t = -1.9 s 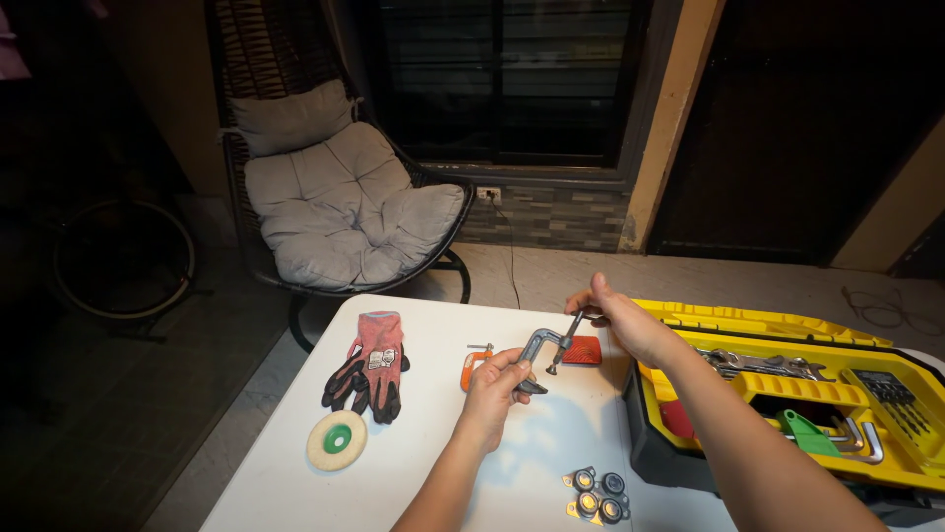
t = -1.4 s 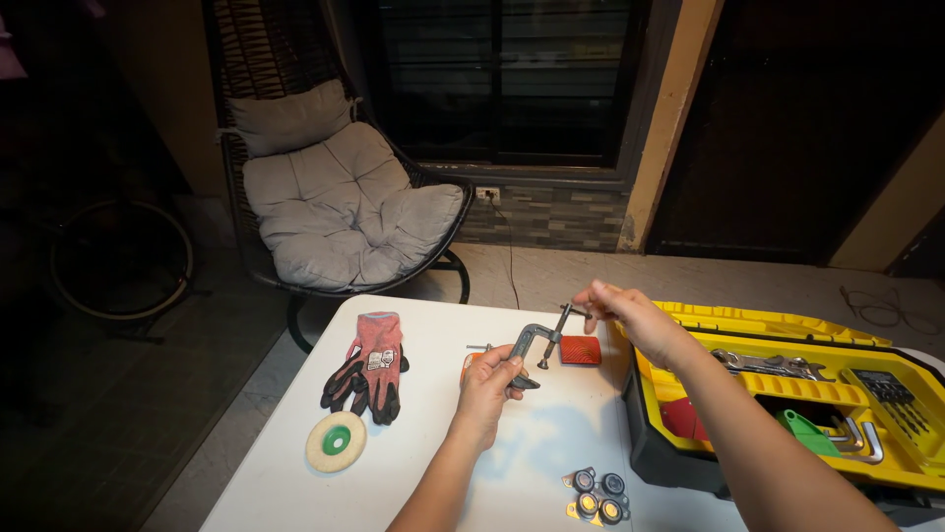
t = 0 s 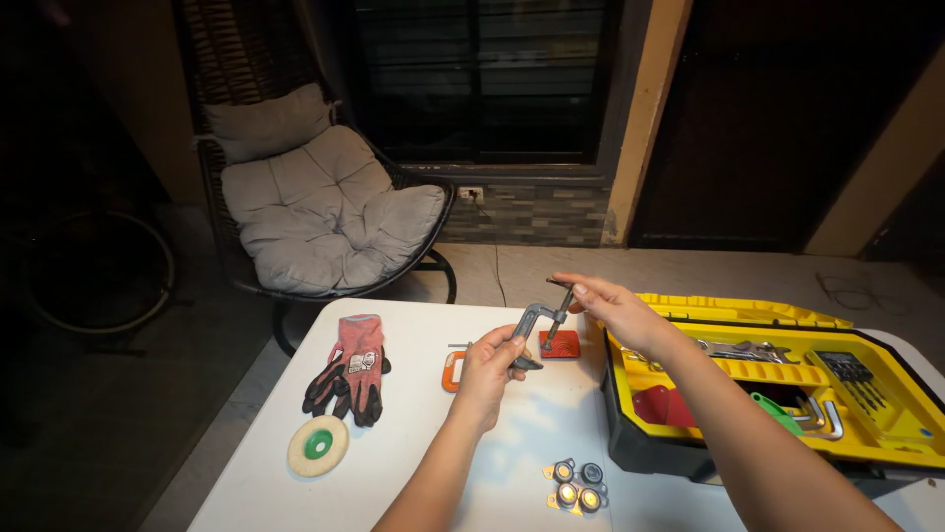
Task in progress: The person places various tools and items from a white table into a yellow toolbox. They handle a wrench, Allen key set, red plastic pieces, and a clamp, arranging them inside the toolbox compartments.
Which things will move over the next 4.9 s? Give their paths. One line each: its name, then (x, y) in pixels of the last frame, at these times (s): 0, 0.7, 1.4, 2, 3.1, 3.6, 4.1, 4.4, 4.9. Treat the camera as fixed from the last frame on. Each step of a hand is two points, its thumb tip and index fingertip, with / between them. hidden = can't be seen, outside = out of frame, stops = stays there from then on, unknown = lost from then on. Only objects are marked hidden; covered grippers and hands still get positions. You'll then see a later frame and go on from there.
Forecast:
gray metal C-clamp: (530, 322) (575, 328) (628, 335) (670, 340) (707, 345) (710, 338) (718, 348) (713, 342) (711, 344)
left hand: (521, 340)/(530, 333) (566, 341)/(572, 334) (617, 345)/(625, 345) (662, 347)/(668, 344) (694, 348)/(699, 351) (691, 341)/(700, 345) (704, 348)/(708, 349) (699, 342)/(704, 343) (698, 345)/(698, 343)
right hand: (577, 291)/(559, 283) (616, 303)/(616, 291) (665, 299)/(656, 311) (713, 314)/(695, 316) (772, 336)/(755, 331) (797, 340)/(764, 333) (769, 335)/(751, 346) (791, 329)/(766, 379) (777, 361)/(787, 396)

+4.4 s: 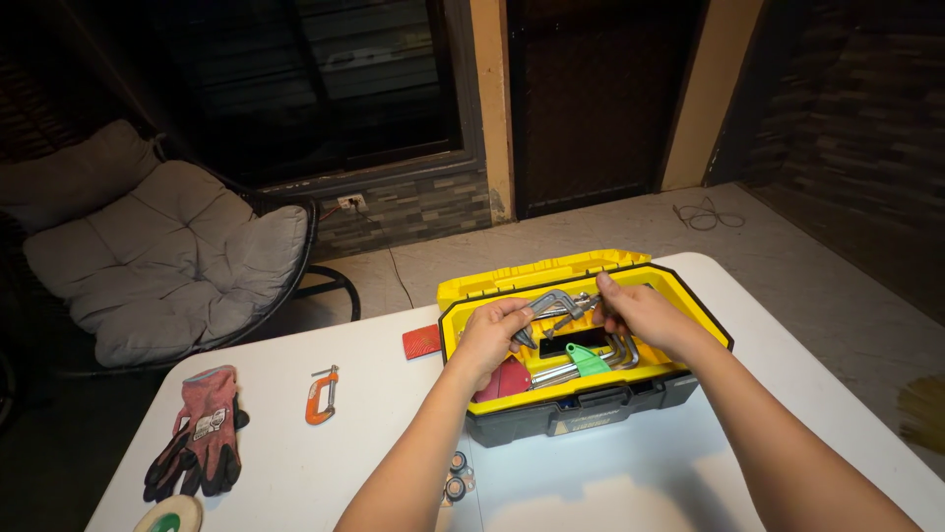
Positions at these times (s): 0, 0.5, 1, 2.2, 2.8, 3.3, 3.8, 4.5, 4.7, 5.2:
left hand: (530, 310)/(538, 309) (530, 314)/(535, 310) (514, 311)/(525, 310) (525, 316)/(533, 316) (518, 314)/(526, 315) (522, 319)/(530, 316) (520, 316)/(529, 314) (517, 315)/(525, 316) (517, 315)/(526, 315) (509, 313)/(519, 313)
right hand: (602, 277)/(598, 326) (602, 308)/(615, 337) (593, 303)/(583, 291) (586, 303)/(598, 329) (621, 325)/(596, 290) (591, 318)/(595, 318) (587, 302)/(591, 330) (588, 319)/(594, 325) (586, 316)/(598, 339) (603, 326)/(590, 293)

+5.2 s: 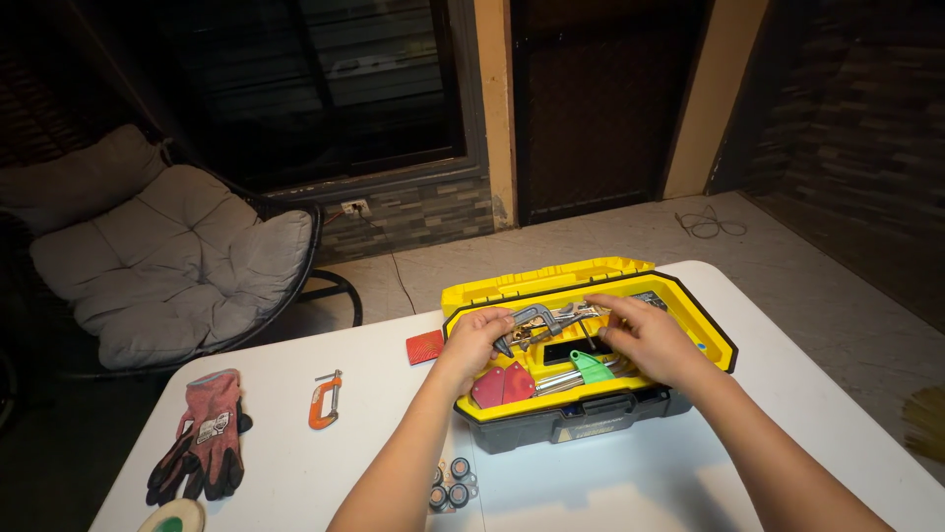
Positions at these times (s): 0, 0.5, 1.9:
gray metal C-clamp: (529, 316) (532, 319) (496, 342)
left hand: (509, 322)/(519, 322) (515, 322)/(522, 324) (485, 352)/(484, 341)
right hand: (603, 334)/(590, 301) (585, 336)/(577, 317) (514, 305)/(528, 311)

